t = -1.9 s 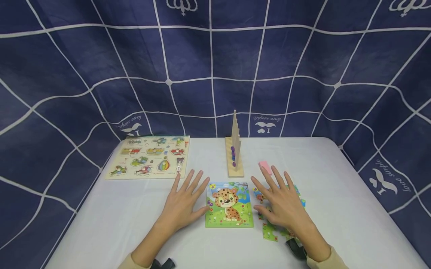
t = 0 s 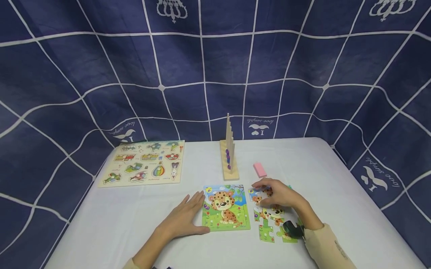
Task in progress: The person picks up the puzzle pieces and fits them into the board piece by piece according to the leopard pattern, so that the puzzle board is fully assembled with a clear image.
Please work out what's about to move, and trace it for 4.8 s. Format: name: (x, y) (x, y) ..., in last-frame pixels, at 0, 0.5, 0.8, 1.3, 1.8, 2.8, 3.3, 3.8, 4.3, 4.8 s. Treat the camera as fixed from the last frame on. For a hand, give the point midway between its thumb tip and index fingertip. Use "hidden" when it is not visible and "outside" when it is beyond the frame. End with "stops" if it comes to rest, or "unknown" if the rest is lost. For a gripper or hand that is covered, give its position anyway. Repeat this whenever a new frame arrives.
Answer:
jigsaw corner piece with yellow butterfly and leopard ear: (256, 197) (256, 197) (257, 197) (257, 196) (245, 194) (211, 192) stops
right hand: (254, 198) (255, 198) (255, 199) (256, 200) (245, 197) (213, 196) (210, 197) (210, 196) (211, 195) (220, 195)

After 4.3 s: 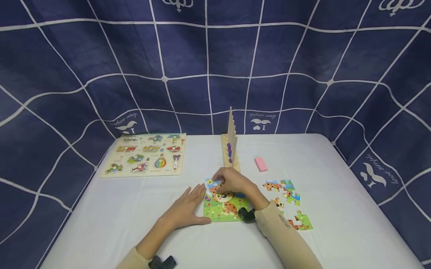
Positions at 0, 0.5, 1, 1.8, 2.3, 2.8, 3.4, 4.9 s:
jigsaw piece with spotted leopard forehead: (272, 186) (272, 186) (272, 186) (272, 187) (273, 187) (272, 187) (271, 186) (244, 185)
right hand: (212, 188) (222, 188) (242, 189) (269, 189) (275, 190) (275, 191) (275, 190) (248, 187)

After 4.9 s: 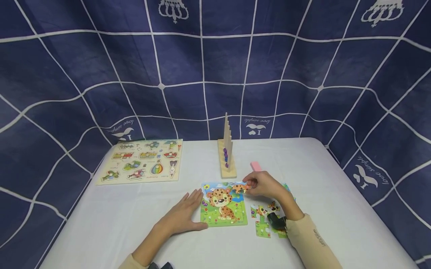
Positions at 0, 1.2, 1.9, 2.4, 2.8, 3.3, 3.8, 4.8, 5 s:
jigsaw piece with spotted leopard forehead: (240, 188) (221, 191) stops
right hand: (244, 190) (222, 193) (222, 194) (223, 194) (222, 194) (223, 194) (234, 192) (277, 192) (282, 192)

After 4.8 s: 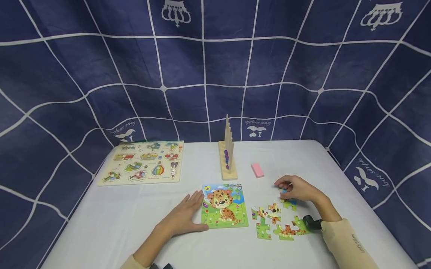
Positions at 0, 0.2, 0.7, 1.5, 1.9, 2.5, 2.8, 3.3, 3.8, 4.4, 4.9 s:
jigsaw corner piece with blue sky and green foliage: (287, 190) (285, 190) (285, 190) (288, 190) (290, 189) (282, 188) (274, 188) (253, 188) (236, 190) stops
right hand: (277, 194) (282, 194) (286, 193) (289, 194) (291, 193) (284, 190) (275, 190) (254, 190) (237, 193) (234, 195) (233, 195)

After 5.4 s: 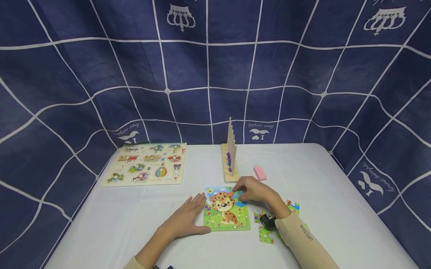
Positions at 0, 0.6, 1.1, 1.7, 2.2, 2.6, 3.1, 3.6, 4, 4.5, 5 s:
right hand: (235, 199) (235, 199) (237, 199) (249, 201) (255, 211) (257, 217) (265, 219) stops

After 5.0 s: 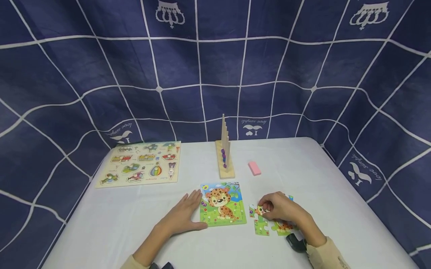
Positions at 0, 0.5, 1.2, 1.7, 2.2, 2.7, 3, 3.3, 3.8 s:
jigsaw edge piece with purple flowers and leopard cheek: (256, 211) (256, 210) (257, 208) (249, 205) (220, 201) (210, 202) stops
right hand: (260, 216) (259, 217) (260, 214) (254, 209) (227, 206) (214, 206) (212, 207) stops

